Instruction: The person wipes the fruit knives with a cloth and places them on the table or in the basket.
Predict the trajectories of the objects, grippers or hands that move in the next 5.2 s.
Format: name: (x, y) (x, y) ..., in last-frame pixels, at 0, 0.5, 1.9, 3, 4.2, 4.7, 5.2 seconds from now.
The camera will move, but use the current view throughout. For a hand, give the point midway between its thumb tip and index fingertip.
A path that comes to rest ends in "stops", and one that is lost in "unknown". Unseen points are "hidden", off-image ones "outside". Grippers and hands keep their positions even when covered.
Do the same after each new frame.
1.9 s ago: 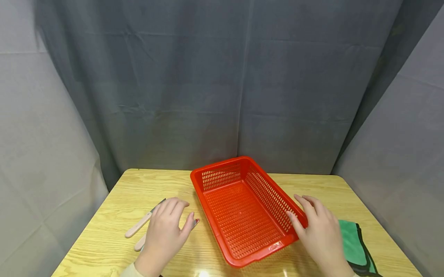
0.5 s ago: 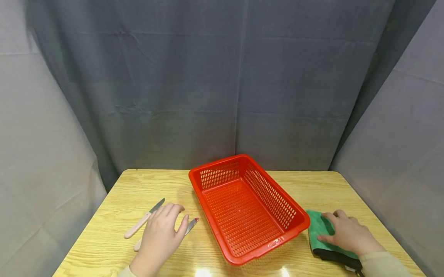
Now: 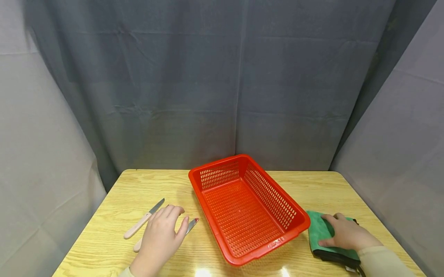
green cloth with black edging: (330, 239) (330, 239) (326, 237) (325, 242) (327, 245) (327, 241) (322, 230)
pink-handled fruit knife: (189, 229) (189, 229) (189, 229) (189, 229) (189, 229) (181, 235) (180, 234)
left hand: (194, 214) (195, 214) (195, 214) (189, 222) (182, 244) stops
right hand: (322, 227) (323, 227) (324, 229) (322, 233) (321, 232) (324, 226) (325, 214)

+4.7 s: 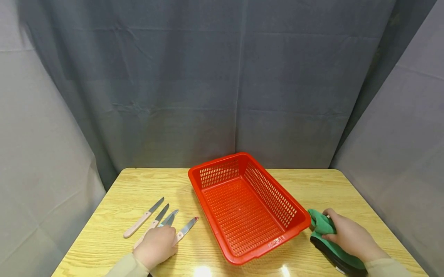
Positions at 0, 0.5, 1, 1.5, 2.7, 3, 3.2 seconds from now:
green cloth with black edging: (332, 242) (333, 233) (331, 229) (330, 228) (327, 205) (314, 204) (302, 206)
pink-handled fruit knife: (180, 235) (179, 234) (180, 233) (179, 230) (174, 202) (180, 199) (187, 197)
left hand: (182, 243) (181, 241) (180, 241) (181, 237) (179, 209) (185, 204) (191, 203)
right hand: (324, 224) (325, 212) (324, 209) (325, 207) (333, 192) (320, 195) (309, 198)

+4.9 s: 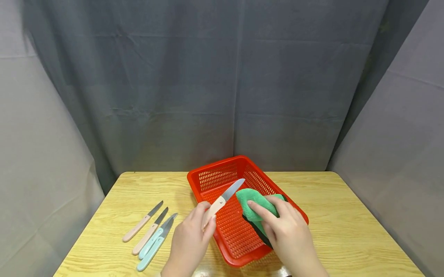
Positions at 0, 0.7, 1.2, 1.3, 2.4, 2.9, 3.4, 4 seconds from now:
green cloth with black edging: (259, 212) (249, 209) (251, 207) (253, 205) (252, 206) (245, 211) (257, 205) (259, 203)
right hand: (261, 207) (249, 209) (253, 205) (256, 203) (255, 206) (248, 210) (260, 201) (263, 200)

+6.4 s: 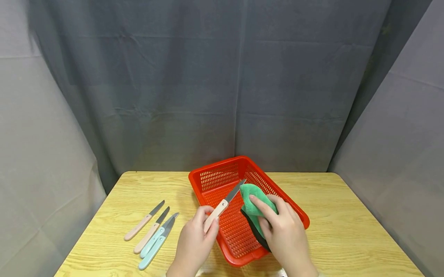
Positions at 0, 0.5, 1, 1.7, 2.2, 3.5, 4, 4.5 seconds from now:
green cloth with black edging: (256, 209) (250, 211) (250, 211) (254, 211) (249, 212) (267, 203) (250, 212) (252, 211)
pink-handled fruit knife: (223, 205) (225, 209) (224, 207) (223, 206) (223, 209) (229, 212) stops
left hand: (224, 214) (226, 215) (226, 216) (224, 215) (227, 219) (232, 221) stops
right hand: (262, 204) (256, 207) (256, 207) (260, 207) (252, 213) (270, 201) (252, 210) (257, 210)

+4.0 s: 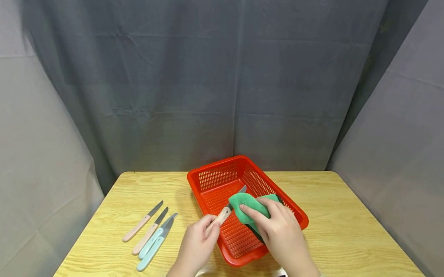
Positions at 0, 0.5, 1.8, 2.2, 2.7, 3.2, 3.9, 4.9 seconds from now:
green cloth with black edging: (249, 212) (251, 211) (246, 213) (254, 211) (271, 205) (275, 209) (277, 211) (279, 211)
pink-handled fruit knife: (225, 212) (228, 213) (223, 213) (225, 213) (223, 212) (219, 209) (227, 207) (244, 225)
left hand: (228, 221) (230, 222) (226, 220) (227, 222) (225, 221) (221, 218) (227, 209) (246, 222)
right hand: (251, 210) (255, 210) (248, 211) (258, 208) (275, 202) (281, 206) (282, 208) (284, 208)

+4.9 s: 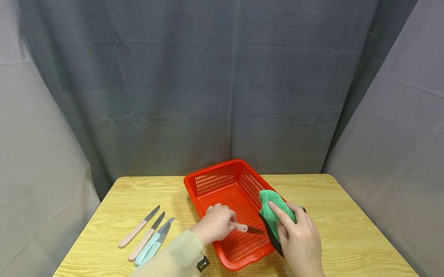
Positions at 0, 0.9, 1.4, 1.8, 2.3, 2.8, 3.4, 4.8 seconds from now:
light blue-handled fruit knife: (155, 247) (155, 247) (155, 247) (155, 247) (155, 247) (159, 246) (162, 231) (201, 206)
left hand: (243, 225) (218, 202) (182, 222) (169, 243) (162, 254) (162, 256) (164, 241) (202, 219)

